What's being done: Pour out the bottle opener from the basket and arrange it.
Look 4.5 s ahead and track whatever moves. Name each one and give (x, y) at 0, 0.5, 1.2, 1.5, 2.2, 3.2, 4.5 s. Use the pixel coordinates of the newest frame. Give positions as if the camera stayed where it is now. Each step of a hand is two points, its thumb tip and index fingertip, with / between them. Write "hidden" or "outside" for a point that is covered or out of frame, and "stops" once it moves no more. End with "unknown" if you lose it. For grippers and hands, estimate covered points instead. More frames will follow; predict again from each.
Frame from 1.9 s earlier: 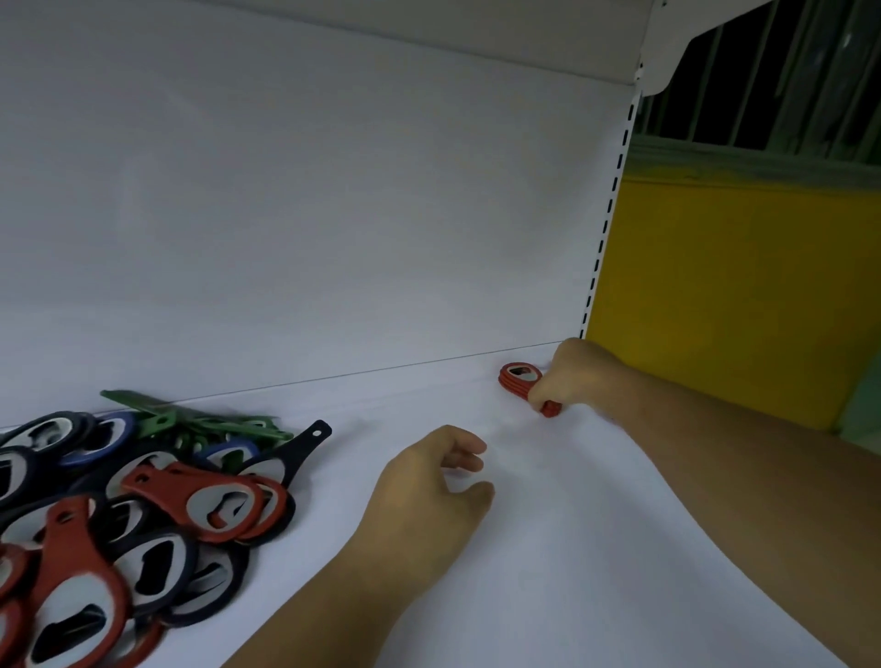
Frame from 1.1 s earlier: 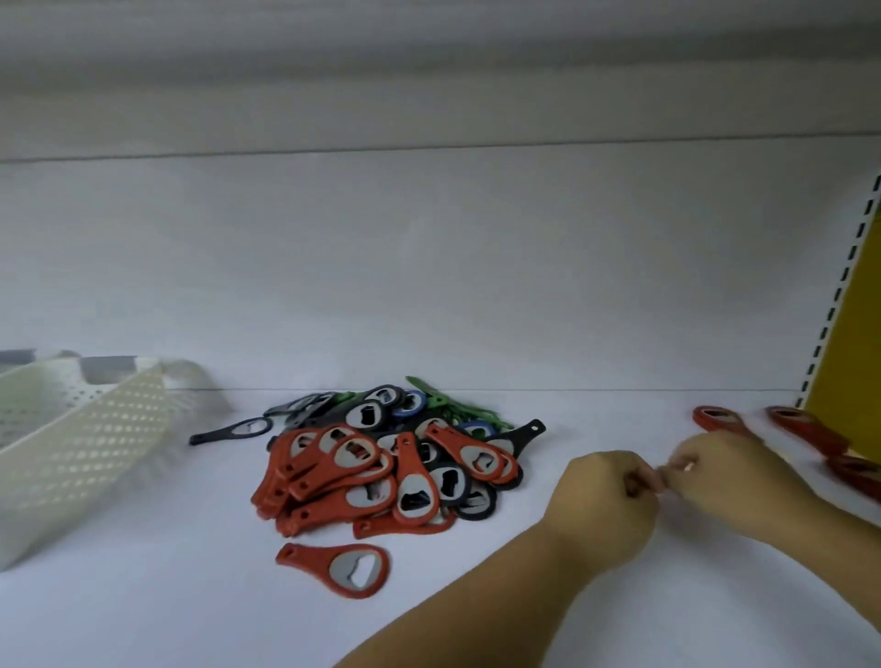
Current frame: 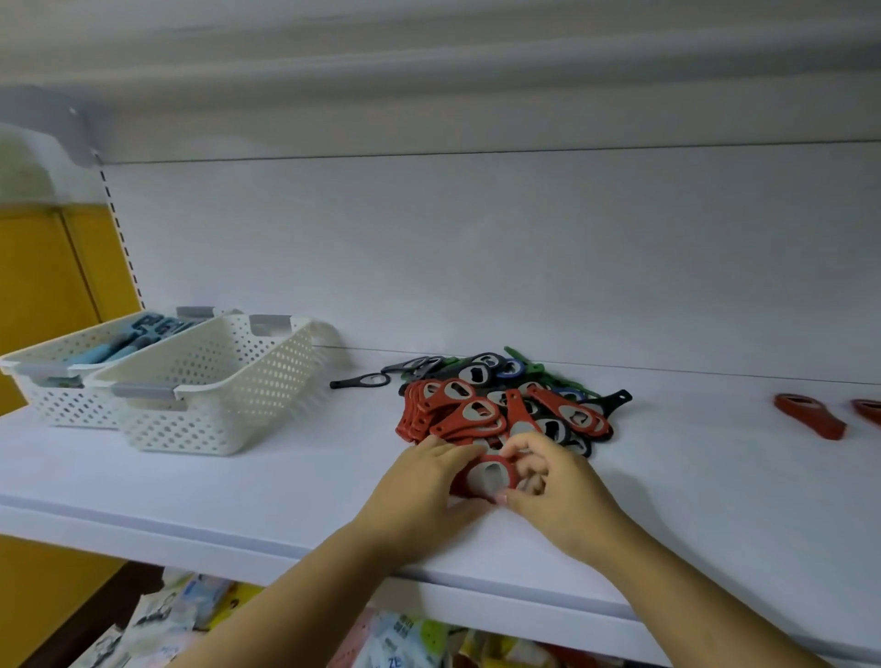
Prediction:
stack of red bottle openers: (483, 477) (430, 436) (418, 453) (416, 453) (424, 442) (441, 452) (428, 462)
left hand: (496, 493)/(494, 437) (438, 440)/(449, 433) (426, 422)/(455, 424) (421, 419)/(453, 425) (434, 442)/(453, 421) (453, 460)/(465, 424) (456, 463)/(471, 426)
right hand: (495, 497)/(498, 466) (493, 433)/(497, 415) (495, 453)/(498, 443) (525, 421)/(529, 413) (498, 455)/(496, 434) (478, 459)/(483, 445) (468, 451)/(462, 458)

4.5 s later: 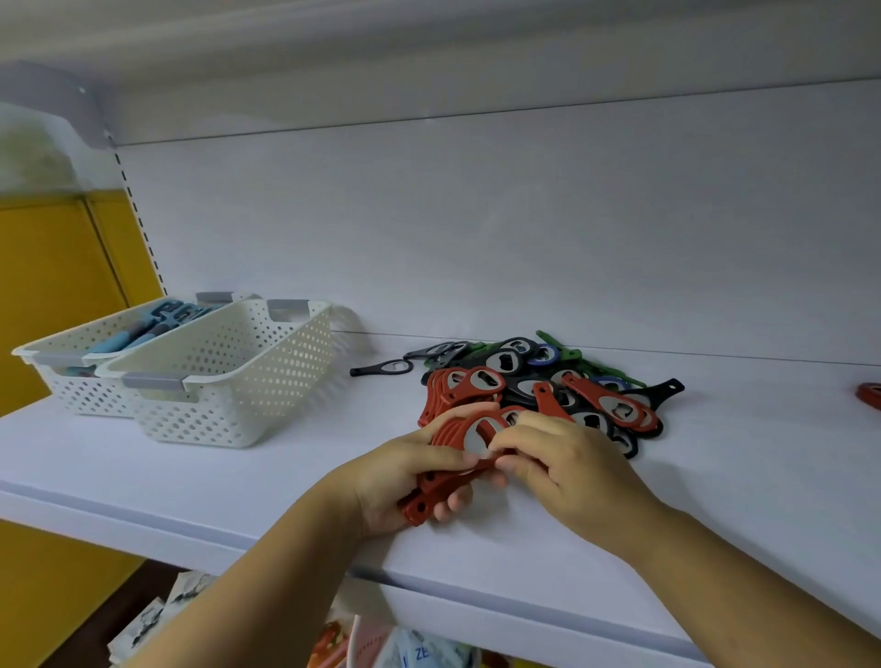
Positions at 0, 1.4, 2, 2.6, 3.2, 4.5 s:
stack of red bottle openers: (453, 457) (702, 387) (725, 404) (699, 404) (761, 431) outside
left hand: (484, 465)/(500, 422) (717, 380)/(710, 367) (733, 436)/(750, 356) (717, 406)/(714, 364) (761, 433)/(749, 372) (606, 439)/(629, 451)
right hand: (497, 451)/(491, 458) (678, 452)/(683, 454) (679, 460)/(685, 456) (690, 455)/(692, 455) (747, 483)/(758, 492) (623, 392)/(645, 401)

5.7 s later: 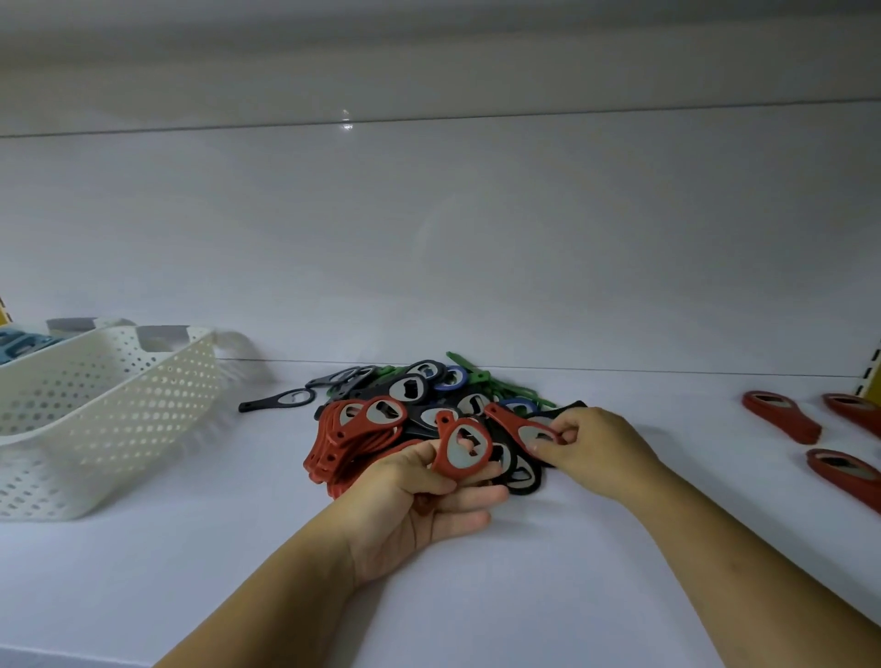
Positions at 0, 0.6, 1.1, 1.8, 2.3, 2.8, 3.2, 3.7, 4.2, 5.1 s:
stack of red bottle openers: (461, 448) (450, 473) (419, 459) (424, 487) (433, 481) (421, 481) (426, 479) (430, 480) (554, 488) (694, 522)
left hand: (460, 489)/(494, 454) (457, 437)/(498, 452) (426, 448)/(441, 434) (442, 423)/(503, 473) (453, 467)/(470, 457) (439, 469)/(457, 464) (423, 414)/(469, 443) (458, 494)/(472, 449) (601, 504)/(583, 389) (733, 559)/(731, 482)
right hand: (526, 440)/(547, 447) (502, 415)/(486, 413) (458, 466)/(475, 441) (481, 416)/(468, 415) (492, 412)/(479, 405) (395, 427)/(369, 381) (424, 403)/(411, 366) (495, 443)/(462, 396) (563, 574)/(576, 558) (657, 567)/(675, 572)

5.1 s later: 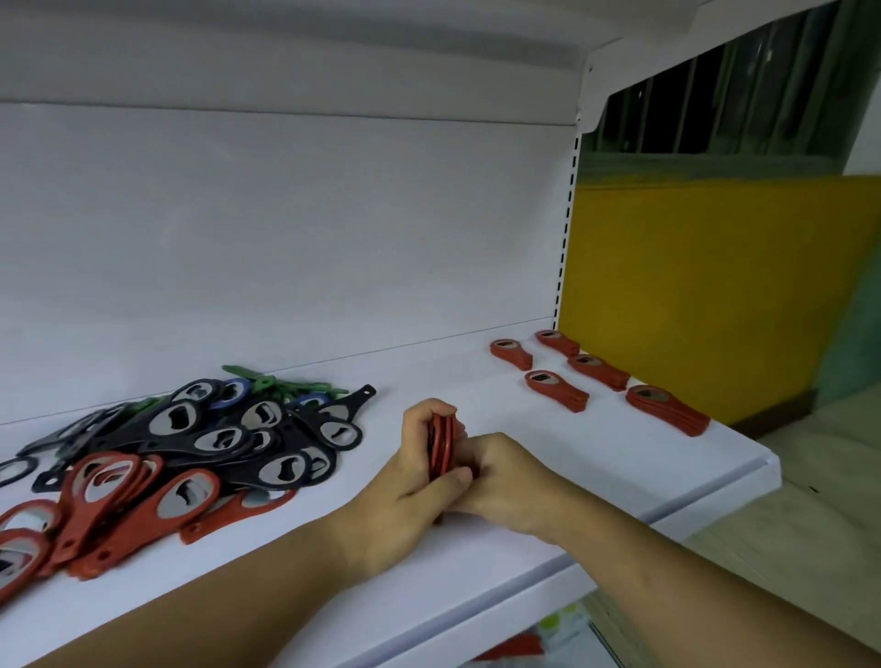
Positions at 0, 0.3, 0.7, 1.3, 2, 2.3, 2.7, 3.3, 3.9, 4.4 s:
stack of red bottle openers: (442, 452) (455, 449) (455, 449) (443, 446) (441, 463) (456, 464) (497, 457) (624, 435) hidden hidden
left hand: (465, 468)/(459, 413) (472, 463)/(473, 398) (467, 468)/(472, 404) (460, 470)/(455, 390) (455, 474)/(459, 413) (466, 472)/(463, 420) (487, 497)/(479, 412) (484, 506)/(499, 487) (404, 491)/(427, 484) outside
right hand: (426, 497)/(435, 495) (436, 500)/(454, 502) (428, 487)/(434, 479) (418, 503)/(424, 499) (433, 519)/(439, 513) (456, 517)/(470, 517) (503, 504)/(517, 504) (623, 463)/(672, 435) (393, 429)/(441, 446) (70, 489)/(83, 497)

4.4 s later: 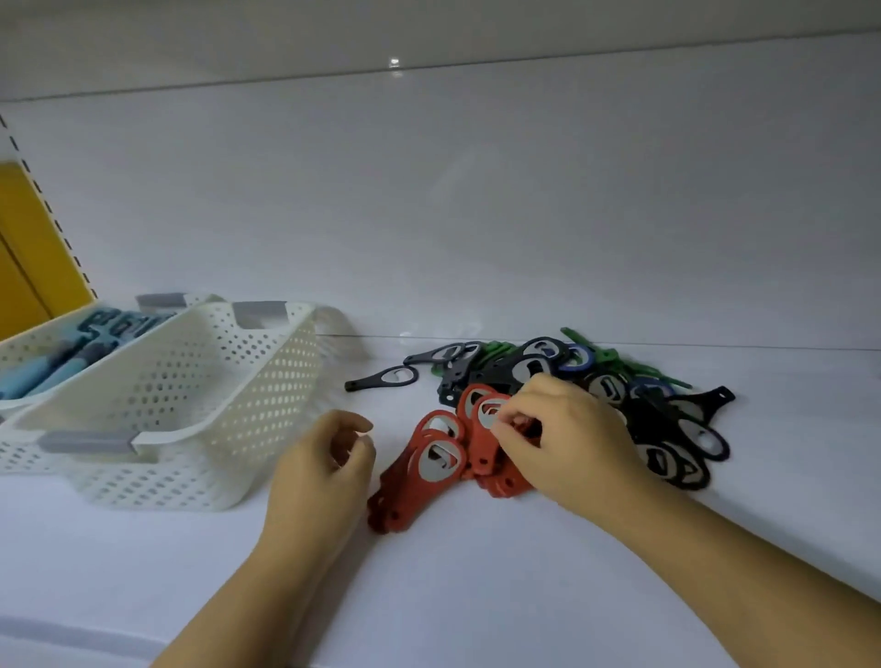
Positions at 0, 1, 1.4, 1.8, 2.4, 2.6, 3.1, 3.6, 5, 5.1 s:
stack of red bottle openers: hidden (509, 456) (429, 497) (438, 498) (429, 508) (430, 508) (437, 515) (454, 514) (422, 550) (407, 539)
left hand: (365, 436)/(379, 431) (490, 460)/(498, 438) (458, 494)/(444, 425) (466, 492)/(484, 456) (451, 474)/(470, 446) (451, 483)/(462, 436) (450, 455)/(479, 449) (468, 498)/(488, 444) (436, 482)/(451, 456) (368, 472)/(377, 465)
right hand: (491, 417)/(495, 426) (521, 482)/(488, 397) (532, 448)/(502, 429) (491, 442)/(471, 428) (473, 488)/(451, 470) (539, 447)/(530, 409) (533, 473)/(531, 421) (489, 463)/(484, 409) (458, 511)/(434, 497) (462, 468)/(451, 425)

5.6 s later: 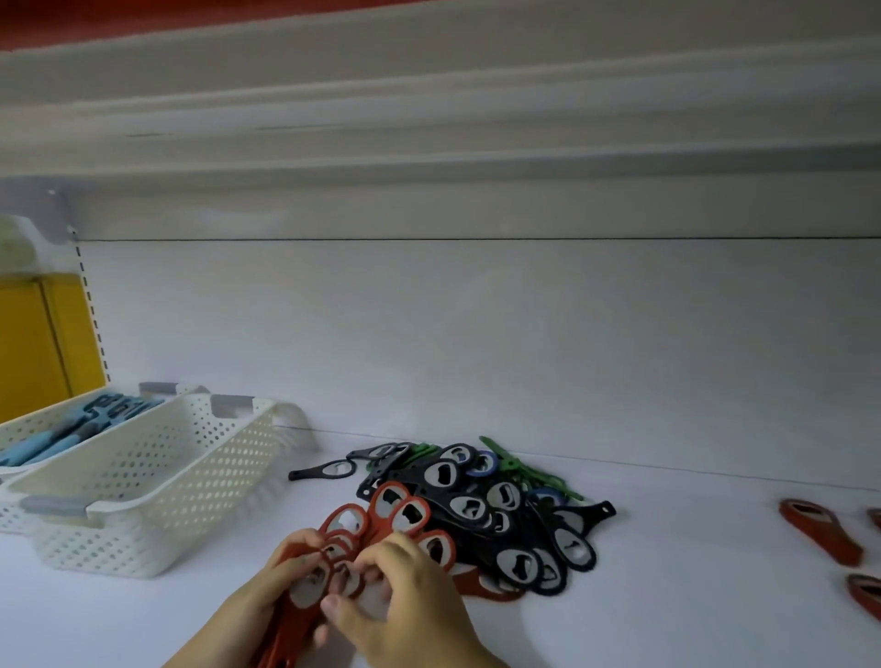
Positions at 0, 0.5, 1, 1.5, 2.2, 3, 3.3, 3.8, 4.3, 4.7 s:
stack of red bottle openers: (299, 606) outside hidden outside outside (693, 615) (725, 548) (703, 517) (698, 549) (698, 549)
left hand: (321, 565)/(330, 555) (520, 578)/(526, 569) outside outside outside (743, 620)/(728, 541) (743, 645)/(711, 565) (714, 653)/(743, 613) outside/(728, 656) (353, 595)/(383, 577)
right hand: (320, 604)/(341, 556) outside outside outside outside outside (759, 595)/(810, 588) (746, 548)/(776, 537) (684, 482)/(720, 505) (410, 572)/(426, 592)

